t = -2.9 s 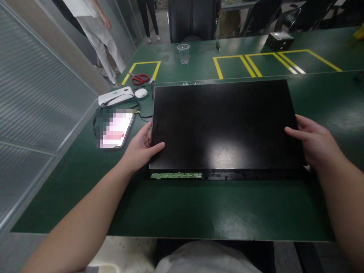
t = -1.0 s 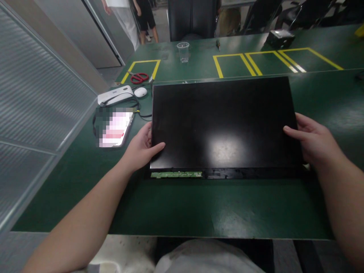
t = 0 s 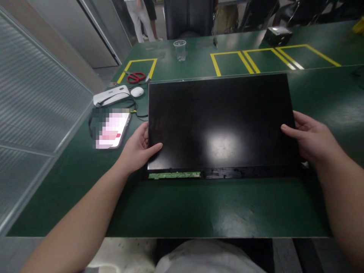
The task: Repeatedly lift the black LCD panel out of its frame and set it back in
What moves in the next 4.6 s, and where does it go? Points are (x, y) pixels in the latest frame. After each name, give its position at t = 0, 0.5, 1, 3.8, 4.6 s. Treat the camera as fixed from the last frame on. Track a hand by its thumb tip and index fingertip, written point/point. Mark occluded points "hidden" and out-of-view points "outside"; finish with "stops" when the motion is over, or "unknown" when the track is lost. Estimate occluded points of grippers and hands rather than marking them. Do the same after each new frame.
black LCD panel: (221, 121) (221, 120) (220, 120) (219, 127) (221, 129)
right hand: (276, 127)/(279, 111) (276, 131)/(279, 112) (274, 130)/(278, 110) (269, 131)/(273, 118) (269, 133)/(275, 119)

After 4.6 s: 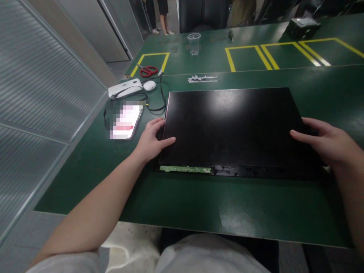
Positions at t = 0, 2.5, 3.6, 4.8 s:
left hand: (175, 139)/(171, 121) (176, 140)/(170, 125) (176, 140)/(171, 126) (179, 148)/(180, 132)
right hand: (286, 134)/(293, 120) (285, 133)/(295, 122) (284, 132)/(292, 124) (290, 132)/(292, 127)

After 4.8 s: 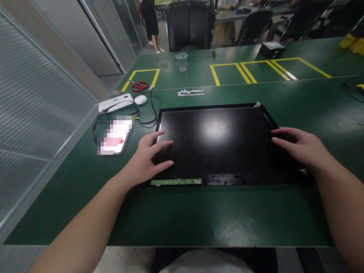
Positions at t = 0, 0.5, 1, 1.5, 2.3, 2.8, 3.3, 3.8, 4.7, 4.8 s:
left hand: (170, 160)/(171, 145) (169, 172)/(178, 165) (167, 173)/(177, 166) (168, 172)/(178, 166) (163, 172)/(179, 182) (163, 173)/(178, 183) (163, 173)/(178, 183) (165, 172)/(177, 183) (157, 149)/(155, 143) (157, 149)/(158, 144)
right hand: (271, 139)/(273, 134) (270, 140)/(270, 135) (267, 146)/(267, 134) (268, 170)/(261, 134) (269, 172)/(258, 140) (268, 171)/(259, 137) (269, 171)/(258, 141) (268, 172)/(259, 141) (273, 143)/(274, 134) (273, 141)/(274, 134)

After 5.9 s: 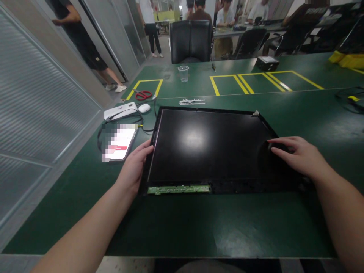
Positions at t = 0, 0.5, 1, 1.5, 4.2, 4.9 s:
black LCD panel: (215, 145) (214, 145) (214, 145) (212, 145) (326, 120) (324, 120)
left hand: (155, 149)/(158, 138) (160, 149)/(151, 137) (156, 141)/(163, 138) (166, 151)/(163, 137) (173, 166)/(174, 150) (173, 166)/(175, 151)
right hand: (270, 148)/(268, 143) (270, 148)/(267, 143) (270, 149)/(267, 143) (268, 145)/(271, 135) (335, 140)/(347, 139) (333, 139)/(344, 136)

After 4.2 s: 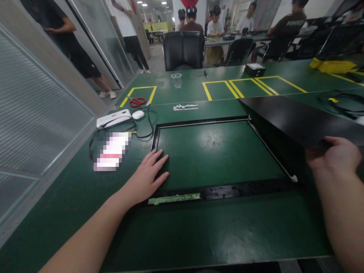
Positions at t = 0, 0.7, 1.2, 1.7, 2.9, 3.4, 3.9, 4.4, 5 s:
black LCD panel: (310, 121) (308, 122) (271, 134) (223, 149) (204, 153) (208, 152) (211, 152) stops
left hand: (167, 173)/(169, 156) (167, 173)/(169, 157) (147, 149)/(147, 141) (140, 155)/(145, 143) (145, 150)/(146, 143) (150, 150)/(149, 144) (156, 154)/(157, 146) stops

